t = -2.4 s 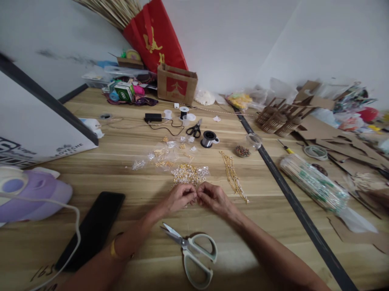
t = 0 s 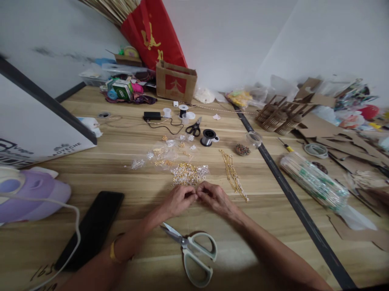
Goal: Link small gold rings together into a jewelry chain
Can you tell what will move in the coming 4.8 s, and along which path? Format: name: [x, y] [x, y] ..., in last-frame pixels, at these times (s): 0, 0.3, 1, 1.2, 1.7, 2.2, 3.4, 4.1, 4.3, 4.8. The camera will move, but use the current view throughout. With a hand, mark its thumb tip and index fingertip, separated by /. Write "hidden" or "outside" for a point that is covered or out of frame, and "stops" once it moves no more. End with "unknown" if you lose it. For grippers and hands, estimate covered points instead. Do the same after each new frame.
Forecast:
left hand: [197, 197]/[194, 203] [199, 195]/[195, 202] [199, 190]/[194, 197] stops

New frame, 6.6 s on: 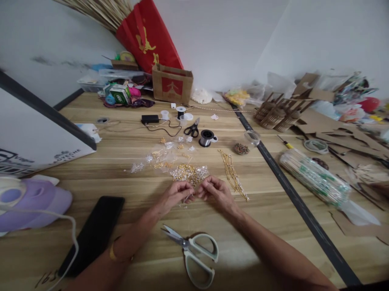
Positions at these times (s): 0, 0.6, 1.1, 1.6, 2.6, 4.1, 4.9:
left hand: [197, 191]/[194, 195] [195, 197]/[197, 202] [195, 198]/[196, 201] [194, 192]/[194, 195] stops
right hand: [203, 183]/[202, 189] [203, 184]/[203, 189] [202, 188]/[199, 185] [198, 191]/[199, 194] [195, 193]/[197, 196] [198, 195]/[196, 197] [197, 197]/[196, 199]

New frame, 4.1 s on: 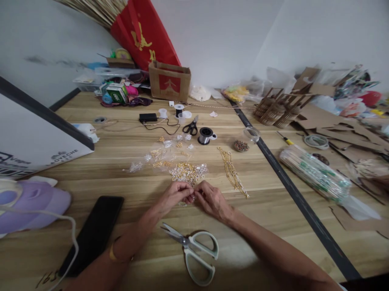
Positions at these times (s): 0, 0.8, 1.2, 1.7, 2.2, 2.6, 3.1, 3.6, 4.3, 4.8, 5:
left hand: [197, 190]/[194, 197] [197, 191]/[192, 195] [198, 192]/[192, 195] [197, 192]/[194, 194] [196, 192]/[196, 195] [193, 192]/[196, 195] [194, 191]/[196, 196] [192, 185]/[191, 188] [190, 179]/[187, 184] [192, 185]/[190, 189] [192, 185]/[191, 189]

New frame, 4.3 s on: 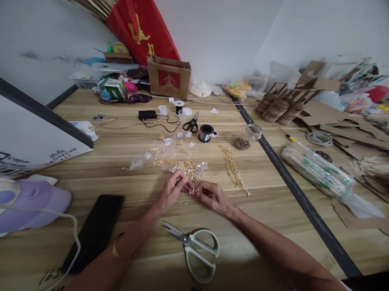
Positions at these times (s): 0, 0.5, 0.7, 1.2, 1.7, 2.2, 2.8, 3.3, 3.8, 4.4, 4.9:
left hand: [191, 178]/[188, 183] [192, 183]/[191, 187] [193, 183]/[191, 188] [191, 179]/[190, 185] [192, 179]/[189, 184] [193, 182]/[187, 187] [194, 182]/[189, 189] [194, 184]/[188, 190] [195, 187]/[190, 192] [197, 190]/[190, 196] [195, 193]/[193, 189]
right hand: [197, 195]/[197, 198] [197, 189]/[197, 192] [198, 188]/[199, 191] [200, 184]/[199, 188] [199, 186]/[199, 190] [199, 185]/[199, 189] [197, 189]/[197, 194] [197, 194]/[197, 199] [197, 196]/[193, 196] [197, 199]/[191, 198] [198, 195]/[194, 196]

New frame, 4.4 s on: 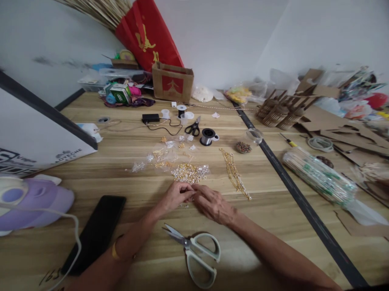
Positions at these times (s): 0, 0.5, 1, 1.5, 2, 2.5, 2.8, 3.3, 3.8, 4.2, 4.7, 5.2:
right hand: [199, 202]/[193, 200] [200, 198]/[196, 199] [201, 196]/[199, 199] [202, 194]/[200, 196] [200, 194]/[197, 194] [199, 199]/[193, 196] [199, 199]/[195, 198] [200, 196]/[197, 197] [199, 197]/[196, 198] [197, 196]/[198, 196] stops

